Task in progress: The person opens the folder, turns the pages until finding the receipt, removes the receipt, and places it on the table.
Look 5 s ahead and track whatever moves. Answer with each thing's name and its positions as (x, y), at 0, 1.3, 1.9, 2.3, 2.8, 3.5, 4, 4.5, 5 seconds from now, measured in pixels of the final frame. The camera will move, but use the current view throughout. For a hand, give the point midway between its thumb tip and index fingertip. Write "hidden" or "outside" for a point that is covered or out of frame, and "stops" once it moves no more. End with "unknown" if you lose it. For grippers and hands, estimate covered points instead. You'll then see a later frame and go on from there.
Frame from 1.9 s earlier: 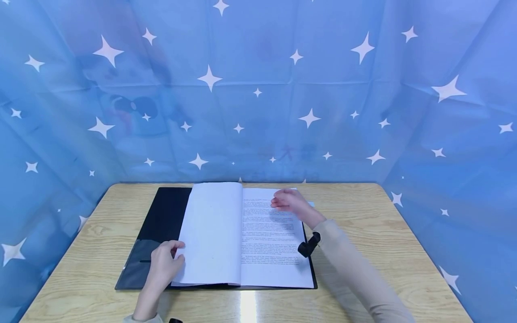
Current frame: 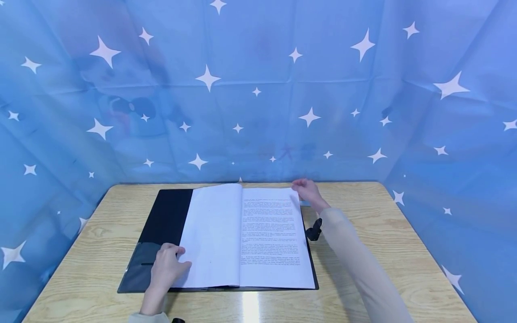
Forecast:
white printed page: (274, 237) (273, 233) (272, 233) (273, 233) (271, 231) (270, 228) (265, 226) (258, 224) (253, 223)
right hand: (300, 184) (299, 187) (298, 195) (298, 202) (296, 208) (288, 211) (276, 205) (265, 199) (256, 198)

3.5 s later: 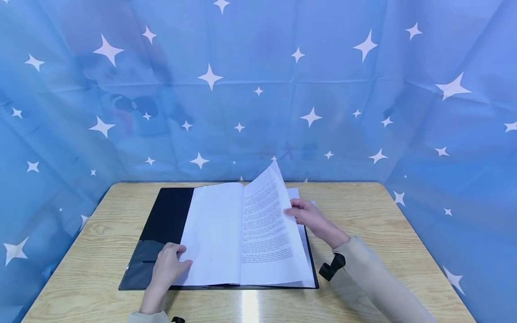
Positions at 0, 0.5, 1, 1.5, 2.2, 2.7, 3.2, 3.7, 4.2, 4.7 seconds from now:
white printed page: (271, 227) (266, 225) (259, 223) (254, 222) (237, 223) (230, 225) (227, 228) (226, 229) (223, 229) (216, 226)
left hand: (193, 257) (193, 258) (194, 255) (197, 252) (215, 238) (225, 237) (221, 243) (211, 245) (204, 245) (192, 247)
right hand: (289, 210) (277, 205) (267, 199) (258, 197) (240, 199) (231, 202) (226, 204) (224, 204) (226, 203) (242, 203)

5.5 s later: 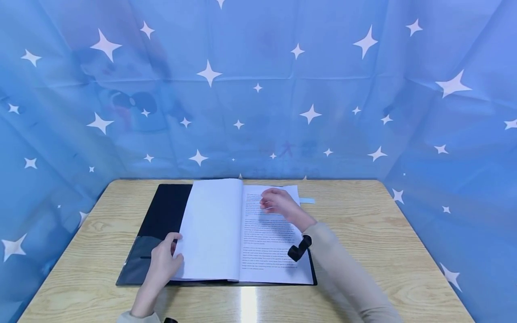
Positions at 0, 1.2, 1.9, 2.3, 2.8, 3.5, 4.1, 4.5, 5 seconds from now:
white printed page: (274, 233) (274, 233) (274, 233) (273, 228) (272, 225) (274, 223) (270, 219) (265, 219) (258, 216)
right hand: (268, 197) (300, 182) (303, 179) (303, 181) (303, 180) (296, 182) (288, 186) (281, 184) (268, 182)

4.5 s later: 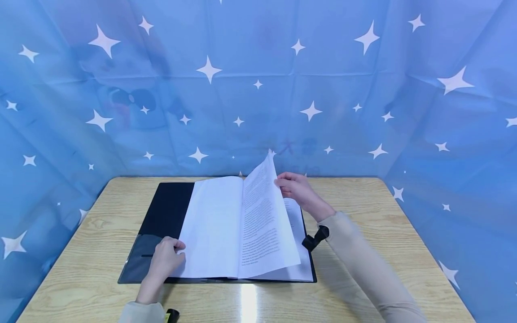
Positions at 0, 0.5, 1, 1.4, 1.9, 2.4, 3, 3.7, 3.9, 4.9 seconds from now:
white printed page: (266, 218) (259, 216) (252, 216) (242, 216) (233, 219) (229, 222) (229, 223) (227, 222) (226, 222) (217, 221)
left hand: (188, 254) (190, 252) (199, 242) (211, 232) (223, 228) (228, 236) (218, 239) (212, 239) (209, 238) (198, 238)
right hand: (281, 182) (268, 180) (258, 180) (248, 180) (237, 181) (229, 184) (225, 185) (227, 186) (229, 186) (246, 188)

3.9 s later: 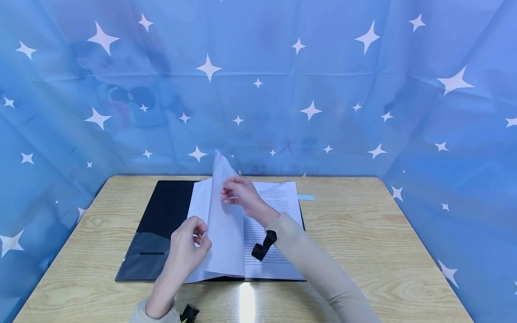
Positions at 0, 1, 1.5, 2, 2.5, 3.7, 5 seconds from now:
white printed page: (225, 221) (217, 220) (213, 221) (211, 224) stops
left hand: (209, 237) (197, 237) (192, 241) (187, 244) (186, 248) (190, 253) unknown
right hand: (229, 185) (245, 187) (257, 186) (269, 186) (281, 185) (298, 185) (301, 181)

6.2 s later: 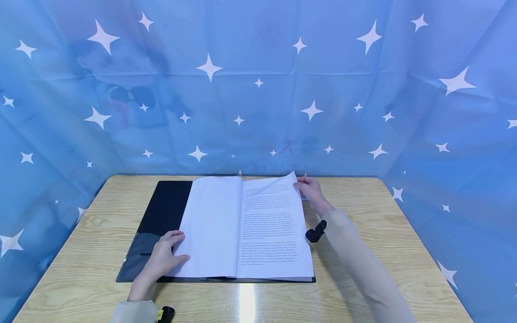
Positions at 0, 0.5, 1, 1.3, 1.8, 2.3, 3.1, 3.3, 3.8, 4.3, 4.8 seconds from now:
white printed page: (272, 226) (273, 224) (272, 222) (270, 221) (267, 219) (258, 217) (244, 215) (239, 215) (228, 220) (223, 224) (221, 225)
left hand: (192, 246) (192, 246) (192, 246) (192, 246) (192, 246) (192, 246) (193, 246) (193, 247) (195, 246) (196, 233) (202, 230)
right hand: (301, 182) (299, 182) (295, 185) (291, 187) (283, 187) (269, 185) (251, 183) (246, 183) (235, 185) (228, 188) (223, 191)

